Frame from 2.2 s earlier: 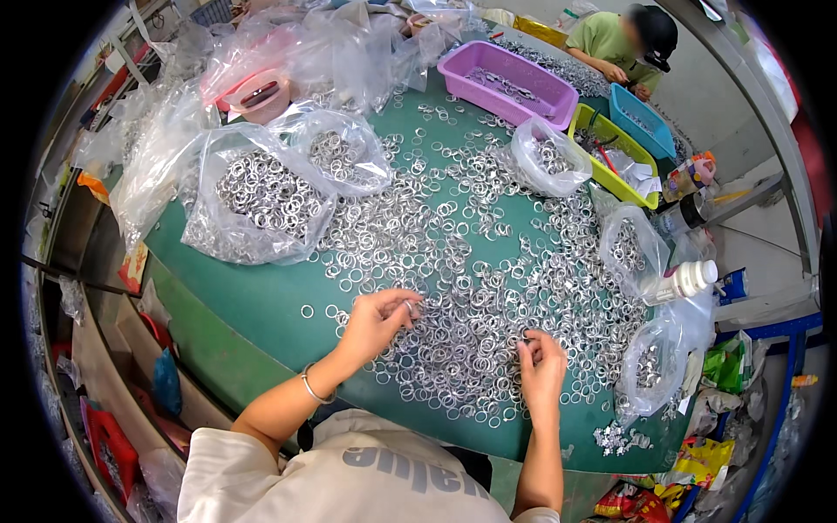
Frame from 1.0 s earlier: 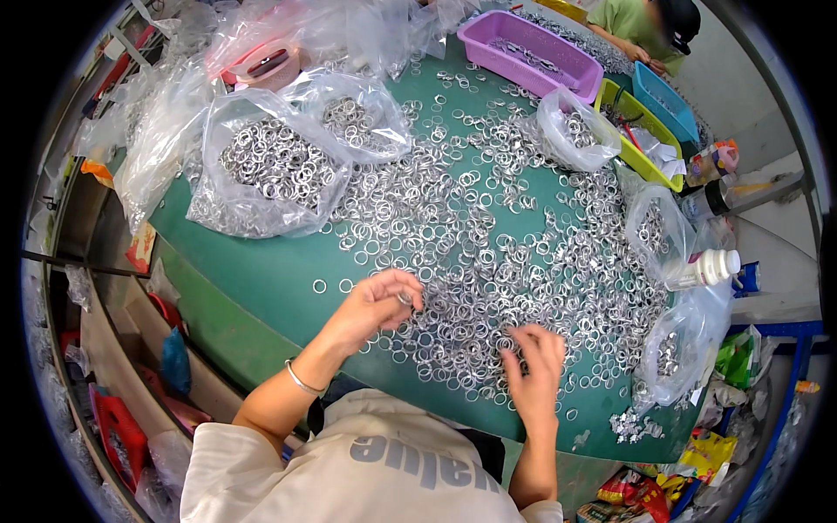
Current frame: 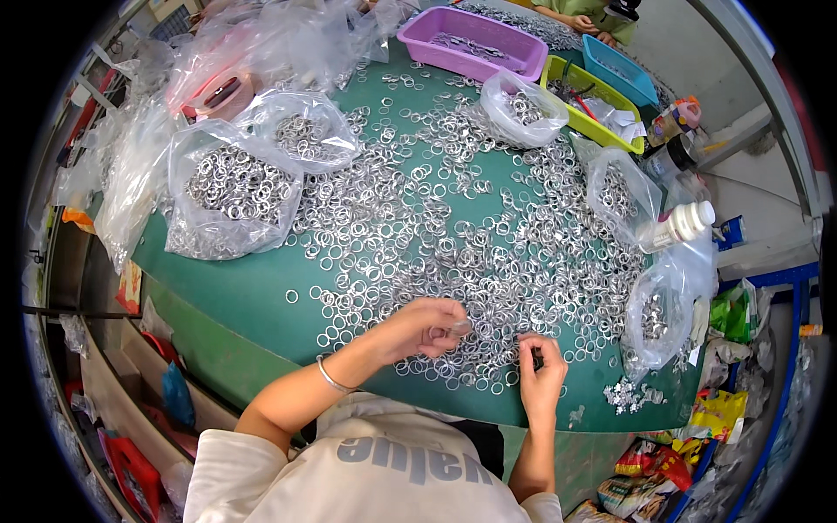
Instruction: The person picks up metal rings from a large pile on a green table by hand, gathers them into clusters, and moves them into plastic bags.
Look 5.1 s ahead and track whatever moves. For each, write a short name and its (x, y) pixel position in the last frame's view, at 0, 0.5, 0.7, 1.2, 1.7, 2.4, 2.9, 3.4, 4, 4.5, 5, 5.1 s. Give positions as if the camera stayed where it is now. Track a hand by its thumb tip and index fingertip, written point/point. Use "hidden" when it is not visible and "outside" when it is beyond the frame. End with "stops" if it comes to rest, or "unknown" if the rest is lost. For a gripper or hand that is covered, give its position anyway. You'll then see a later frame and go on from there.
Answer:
handful of metal rings: (456, 329) (450, 370) (452, 374) hidden hidden hidden hidden hidden hidden (347, 295) hidden hidden
left hand: (458, 318)/(450, 335) (464, 345)/(483, 356) (463, 353)/(481, 364) (462, 306)/(468, 293) (432, 323)/(438, 313) (429, 338)/(440, 315) (396, 344)/(405, 328) (407, 340)/(406, 311) (403, 323)/(405, 302) (363, 291)/(360, 292) (374, 297)/(370, 289) (382, 303)/(376, 291)
right hand: (516, 349)/(520, 346) (495, 365)/(493, 351) (500, 334)/(505, 309) (517, 339)/(523, 327) (501, 348)/(505, 339) (537, 314)/(536, 302) (482, 343)/(488, 330) (453, 342)/(456, 332) (438, 336)/(443, 322) (471, 316)/(476, 295) (454, 322)/(457, 298) (451, 300)/(458, 271)

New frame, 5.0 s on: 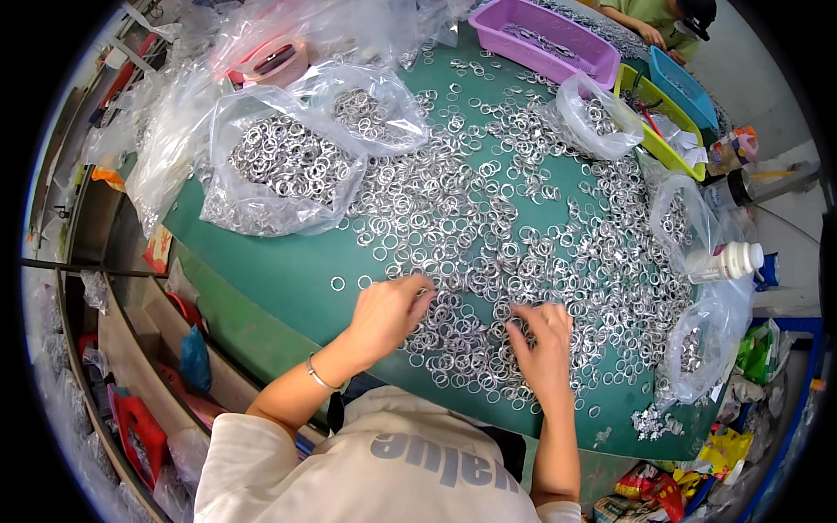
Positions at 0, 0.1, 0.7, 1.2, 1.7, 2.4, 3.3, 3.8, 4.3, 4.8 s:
handful of metal rings: hidden hidden hidden hidden hidden hidden (525, 348) (522, 351) (507, 361) (499, 357)
left hand: (428, 294)/(425, 284) (435, 299)/(430, 286) (458, 298)/(464, 287) (459, 306)/(492, 299) (516, 262)/(518, 253) (515, 265)/(510, 259) (550, 315)/(559, 335) (549, 328)/(542, 351) (535, 347)/(545, 353) (525, 347)/(537, 348)
right hand: (506, 330)/(514, 306) (506, 306)/(519, 278) (538, 298)/(551, 279) (578, 327)/(578, 312) (593, 300)/(593, 290) (621, 316)/(627, 319) (549, 349)/(558, 328) (597, 295)/(633, 286) (533, 338)/(537, 317) (576, 268)/(594, 261)

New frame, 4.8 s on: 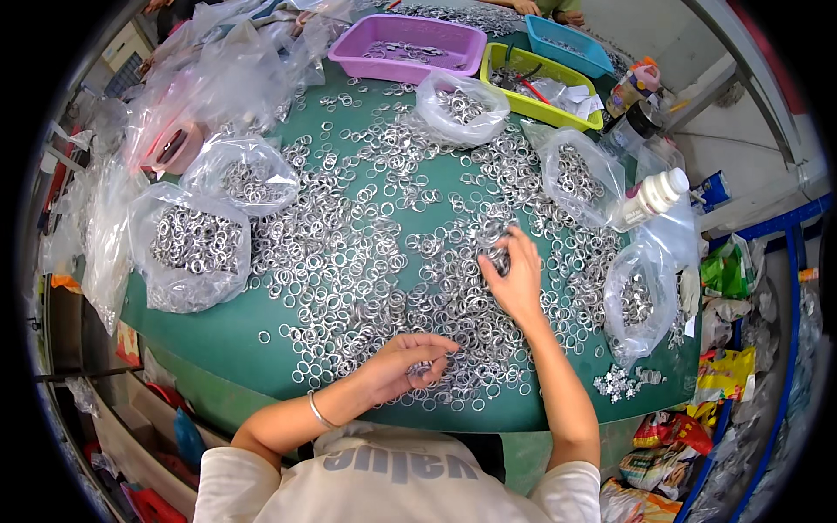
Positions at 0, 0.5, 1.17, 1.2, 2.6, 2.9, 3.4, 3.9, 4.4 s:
handful of metal rings: (420, 367) (405, 364) (414, 354) (414, 355) (447, 360) (435, 353) (415, 342) (395, 330) (400, 346)
left hand: (442, 352)/(456, 349) (425, 340)/(439, 343) (419, 337)/(432, 333) (420, 337)/(433, 332) (465, 360)/(475, 347) (460, 346)/(468, 331) (403, 334)/(407, 323) (395, 328)/(410, 330) (406, 352)/(407, 340)
right hand: (481, 260)/(499, 246) (445, 362)/(438, 346) (488, 272)/(487, 259) (492, 271)/(491, 258) (500, 356)/(501, 357) (511, 367)/(515, 358) (485, 372)/(489, 366) (571, 364)/(577, 353) (493, 350)/(491, 335)

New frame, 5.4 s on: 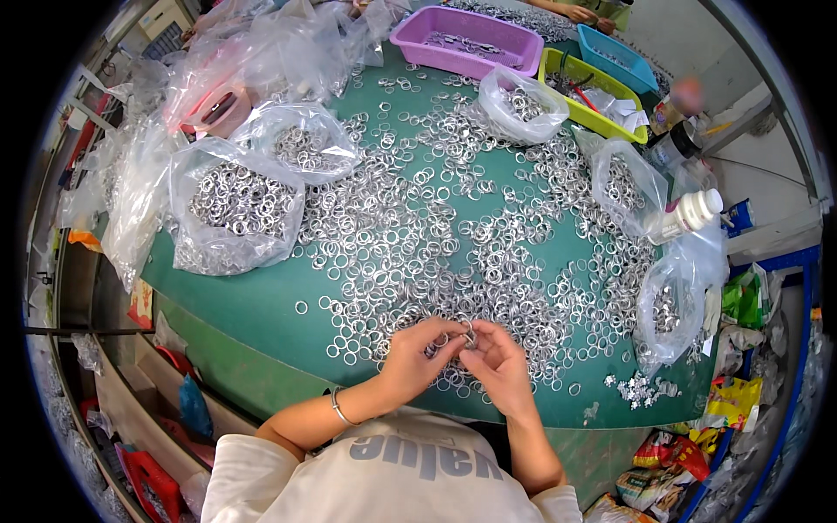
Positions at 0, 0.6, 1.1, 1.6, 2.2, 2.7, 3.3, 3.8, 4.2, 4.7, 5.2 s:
handful of metal rings: (442, 341) (466, 352) (457, 343) (457, 343) (463, 345) (457, 342) (456, 348) (453, 346) (450, 344) (444, 341) (451, 341)
left hand: (459, 342)/(462, 329) (460, 346)/(476, 336) (472, 353)/(473, 326) (467, 348)/(476, 321) (469, 352)/(478, 326) (468, 350)/(478, 325) (472, 354)/(478, 323) (474, 356)/(479, 328) (472, 351)/(480, 323) (466, 342)/(470, 337) (470, 342)/(480, 337)
right hand: (465, 348)/(467, 326) (478, 344)/(471, 328) (479, 339)/(482, 329) (482, 337)/(484, 338) (485, 339)/(489, 331) (506, 321)/(510, 312) (484, 341)/(484, 342) (483, 342)/(485, 339) (491, 341)/(495, 340) stops

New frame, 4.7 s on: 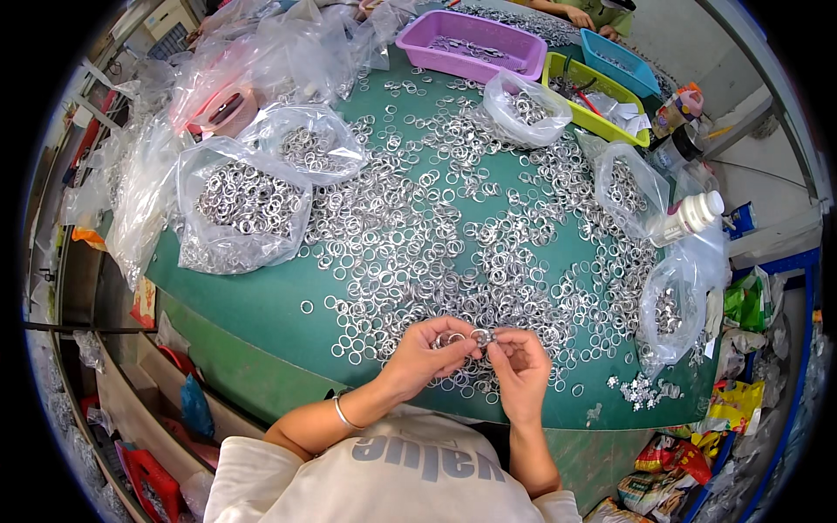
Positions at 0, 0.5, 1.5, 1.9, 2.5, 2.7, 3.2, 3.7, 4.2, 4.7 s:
handful of metal rings: (449, 341) (455, 342) (459, 343) (457, 349) (456, 354) (454, 354) (456, 354) (458, 353) (463, 357) (471, 354)
small silver ring piece: (483, 337) (488, 339) (491, 340) (491, 346) (493, 352) (490, 352) (490, 349) (492, 347) (506, 362) (670, 398)
left hand: (470, 342)/(474, 337) (474, 342)/(484, 337) (484, 354)/(492, 330) (484, 361)/(491, 332) (487, 371)/(493, 344) (487, 370)/(488, 345) (486, 364)/(487, 342) (486, 362)/(489, 343) (485, 361)/(490, 351) (496, 352)/(504, 353)
right hand: (489, 347)/(495, 338) (491, 347)/(500, 342) (491, 349)/(501, 347) (494, 351)/(498, 350) (493, 352)/(498, 346) (491, 355)/(501, 345) (491, 356)/(501, 348) (492, 358)/(502, 348) (510, 366)/(519, 359) (672, 399)/(671, 401)

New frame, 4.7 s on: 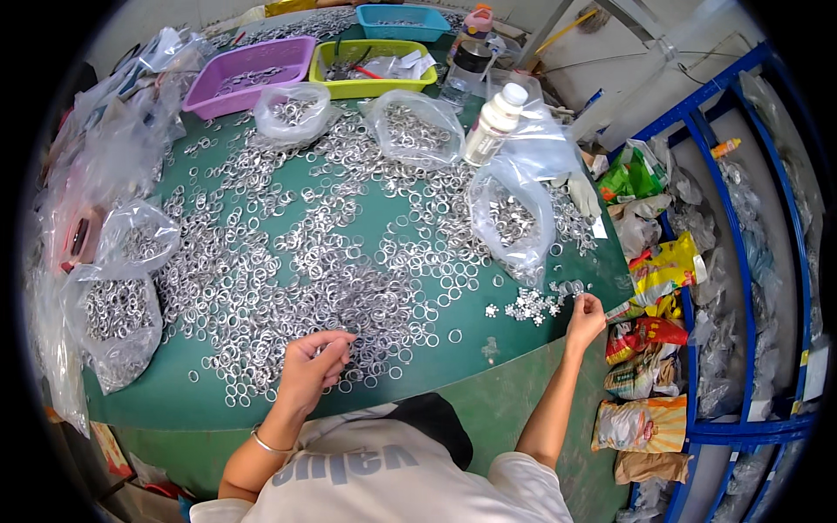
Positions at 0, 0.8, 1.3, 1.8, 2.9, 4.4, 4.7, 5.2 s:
handful of metal rings: (322, 353) (328, 347) (302, 339) (279, 337) hidden hidden hidden hidden
flower-shaped metal piece: hidden hidden hidden hidden (389, 231) (478, 313) stops
left hand: (342, 341)/(353, 338) (332, 324)/(346, 317) (305, 311)/(321, 306) (276, 308)/(289, 300) (295, 257)/(297, 251) (276, 342)/(277, 334) (272, 343)/(268, 335) (283, 349)/(278, 335)
right hand: (581, 295)/(581, 296) (385, 250)/(401, 218) (351, 241)/(353, 211) (315, 328)/(303, 288) (412, 228)/(399, 227) (350, 294)/(348, 282) (345, 285)/(348, 280) (299, 319)/(301, 308)

